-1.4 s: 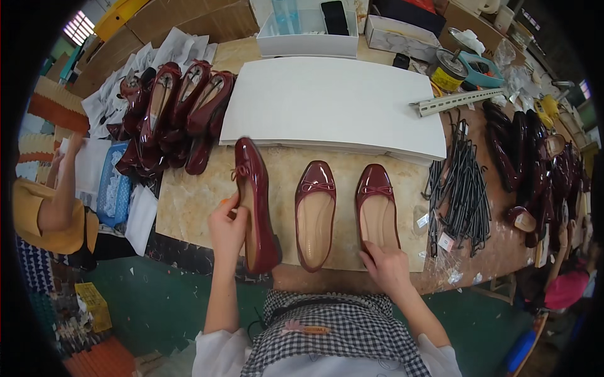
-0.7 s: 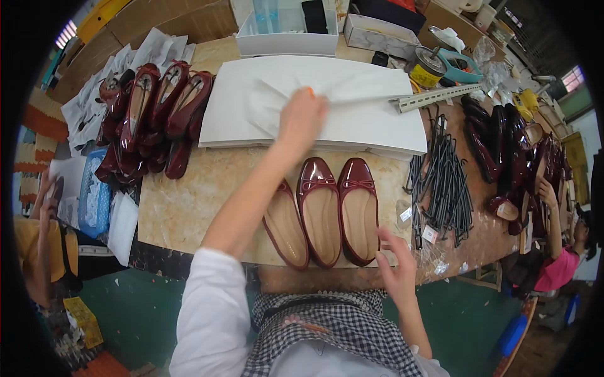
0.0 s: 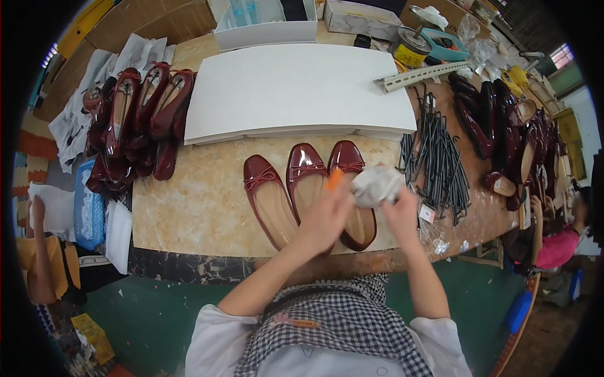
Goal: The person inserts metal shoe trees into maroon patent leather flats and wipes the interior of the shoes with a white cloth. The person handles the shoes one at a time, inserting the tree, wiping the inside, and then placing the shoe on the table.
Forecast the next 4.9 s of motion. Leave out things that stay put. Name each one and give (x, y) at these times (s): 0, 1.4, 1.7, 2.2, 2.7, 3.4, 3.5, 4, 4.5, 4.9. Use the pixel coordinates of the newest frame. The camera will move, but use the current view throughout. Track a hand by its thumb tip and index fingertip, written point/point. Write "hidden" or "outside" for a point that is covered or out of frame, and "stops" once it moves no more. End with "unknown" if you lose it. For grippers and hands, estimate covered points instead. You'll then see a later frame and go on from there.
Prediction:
maroon patent flat: (271, 203) (271, 203) (271, 203) (271, 203) (271, 203) (271, 203) (271, 203) (257, 197) (266, 206) (283, 207)
maroon patent flat: (308, 188) (308, 188) (308, 188) (300, 188) (306, 192) (313, 206) stops
white tissue paper: (376, 186) hidden (346, 172) stops
white tissue paper: hidden (367, 198) (309, 212) (299, 187) (304, 178) stops
white tissue paper: hidden hidden hidden hidden (296, 93) (357, 209) (349, 222) (303, 179) (271, 198) (273, 189)
left hand: (360, 204)/(362, 197) (359, 220)/(357, 207) (296, 188)/(287, 164) (338, 252)/(325, 251) (341, 258)/(323, 256) (361, 266)/(362, 256) (353, 239)/(355, 227) (301, 235)/(296, 229) (312, 253)/(302, 256) (273, 227)/(262, 201)
right hand: (372, 203)/(374, 178) (383, 207)/(361, 196) (320, 240)/(317, 191) (310, 193)/(299, 173) (311, 176)/(314, 154) (383, 191)/(367, 181) (358, 209)/(337, 198) (301, 188)/(293, 181) (271, 192)/(265, 160) (285, 179)/(293, 135)

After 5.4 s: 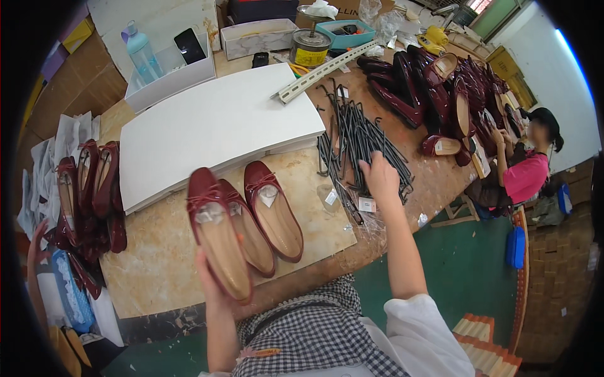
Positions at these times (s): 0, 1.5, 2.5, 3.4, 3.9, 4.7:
maroon patent flat: (219, 236) (206, 247) (174, 259) stops
maroon patent flat: (247, 229) (247, 229) (231, 216) (207, 249) (202, 252) (202, 252)
white tissue paper: (235, 209) (235, 209) (226, 196) (199, 224) hidden hidden
white tissue paper: (210, 214) (198, 218) hidden hidden hidden hidden
black shoe tree rod: (370, 170) (212, 252) (170, 264) stops
black shoe tree rod: hidden hidden (253, 217) (210, 254) (204, 259) (204, 259)
left hand: (195, 246)/(222, 230) (198, 258)/(217, 251) (236, 235)/(225, 215) (192, 260)/(169, 240) outside unknown
right hand: (358, 160)/(372, 154) (250, 240)/(241, 221) (276, 251)/(269, 234) (342, 181)/(341, 173) (370, 175)/(370, 175) (390, 190)/(388, 185)

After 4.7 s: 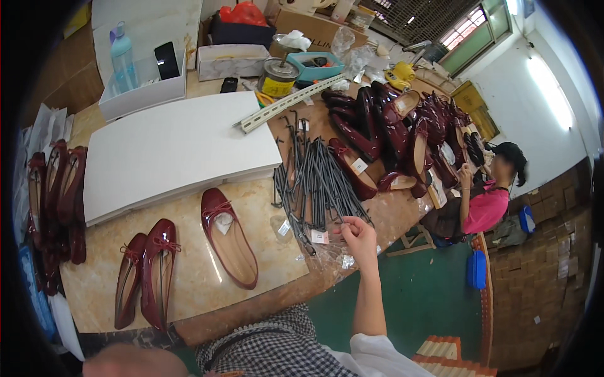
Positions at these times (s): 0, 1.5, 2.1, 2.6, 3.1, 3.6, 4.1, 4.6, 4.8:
maroon patent flat: (159, 273) (159, 273) (169, 285) hidden hidden hidden hidden hidden hidden
maroon patent flat: (229, 238) (195, 250) (183, 316) hidden hidden hidden hidden hidden hidden
maroon patent flat: hidden hidden hidden hidden hidden (383, 141) (180, 255) (153, 265) (153, 265)
maroon patent flat: hidden hidden hidden hidden hidden hidden (225, 225) (168, 242) (168, 242)
maroon patent flat: hidden hidden hidden hidden hidden hidden (242, 202) (248, 234) (236, 235)
black shoe tree rod: (334, 215) (209, 246) (186, 311) hidden hidden hidden hidden hidden hidden
right hand: (344, 224)/(343, 219) (217, 270)/(212, 253) (243, 269)/(235, 259) (286, 258)/(281, 245) (386, 157)/(411, 134) (382, 151)/(379, 142) (220, 261)/(224, 238) (249, 273)/(246, 256) (258, 271)/(252, 249)

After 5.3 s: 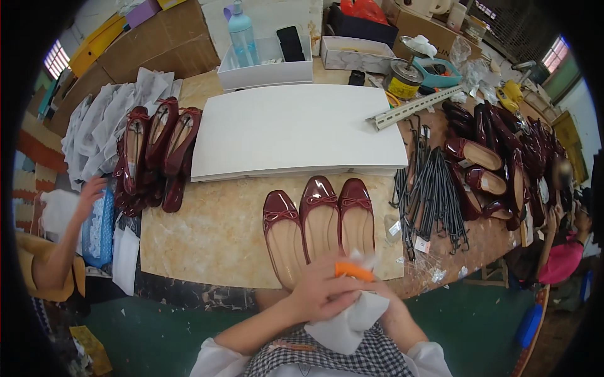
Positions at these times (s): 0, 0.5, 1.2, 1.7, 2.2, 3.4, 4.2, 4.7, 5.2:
white tissue paper: (349, 311) (350, 245) (354, 210) stops
white tissue paper: hidden hidden (294, 128) (331, 199) (321, 247) (313, 212) stops
white tissue paper: hidden hidden hidden hidden (288, 131) (283, 129) (302, 217) (278, 233) (286, 224)
left hand: (352, 288)/(356, 282) (369, 281)/(358, 275) (371, 249)/(360, 240) (355, 229)/(350, 223) (309, 228)/(314, 209) (289, 136)/(282, 123) (287, 263)/(289, 255) (319, 287)/(310, 285) (279, 259)/(272, 241)
right hand: (352, 274)/(345, 255) (368, 247)/(363, 224) (364, 220)/(370, 197) (384, 241)/(388, 217) (331, 252)/(332, 213) (360, 247)/(361, 226) (300, 242)/(289, 222) (282, 234)/(278, 208) (303, 224)/(304, 188)

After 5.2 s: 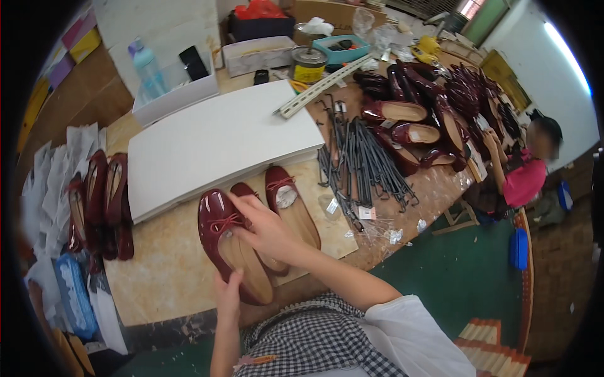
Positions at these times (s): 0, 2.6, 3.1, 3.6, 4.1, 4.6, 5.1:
maroon patent flat: (234, 247) (235, 234) (235, 234) (235, 234) (214, 235) (196, 239) (216, 235)
white tissue paper: (227, 235) (208, 228) (208, 228) (208, 228) (199, 221) (194, 221) hidden
black shoe tree rod: hidden hidden hidden (364, 185) (351, 164) (216, 236) hidden
right hand: (242, 230)/(232, 196) (356, 203)/(361, 195) (359, 203)/(364, 195) (359, 203)/(362, 196) (343, 196)/(347, 179) (245, 256)/(234, 238) (221, 254)/(216, 227)

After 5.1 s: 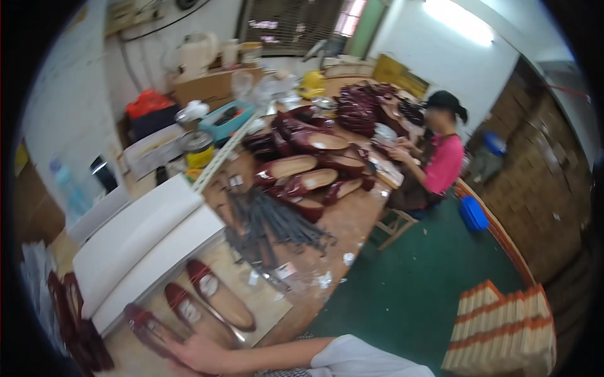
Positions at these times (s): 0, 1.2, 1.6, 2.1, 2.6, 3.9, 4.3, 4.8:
maroon patent flat: (160, 337) (159, 332) (160, 332) (157, 356) outside stops
maroon patent flat: (198, 319) (198, 319) (198, 319) (198, 319) (199, 320) (179, 353) (169, 354) (169, 354)
maroon patent flat: (220, 296) (220, 296) (220, 296) (220, 296) (220, 296) (220, 296) (214, 306) (187, 319)
white tissue paper: (209, 285) (209, 285) (209, 285) (209, 285) (209, 285) (209, 285) (202, 293) (174, 303)
black shoe tree rod: hidden hidden hidden hidden (273, 233) (183, 356) (169, 361) (169, 361)
black shoe tree rod: hidden hidden hidden hidden hidden hidden (272, 241) (256, 255)
left hand: (170, 351)/(173, 342) (161, 358)/(144, 355) (165, 358)/(147, 352) outside/(132, 362) (198, 335)/(185, 325) (178, 359)/(158, 351) (210, 317)/(195, 304) (175, 332)/(196, 318)
right hand: (177, 351)/(162, 329) (259, 289)/(254, 280) (258, 291)/(253, 281) (275, 280)/(269, 270) (281, 238)/(286, 240) (234, 298)/(224, 284) (271, 251)/(279, 251) (257, 272)/(253, 259)

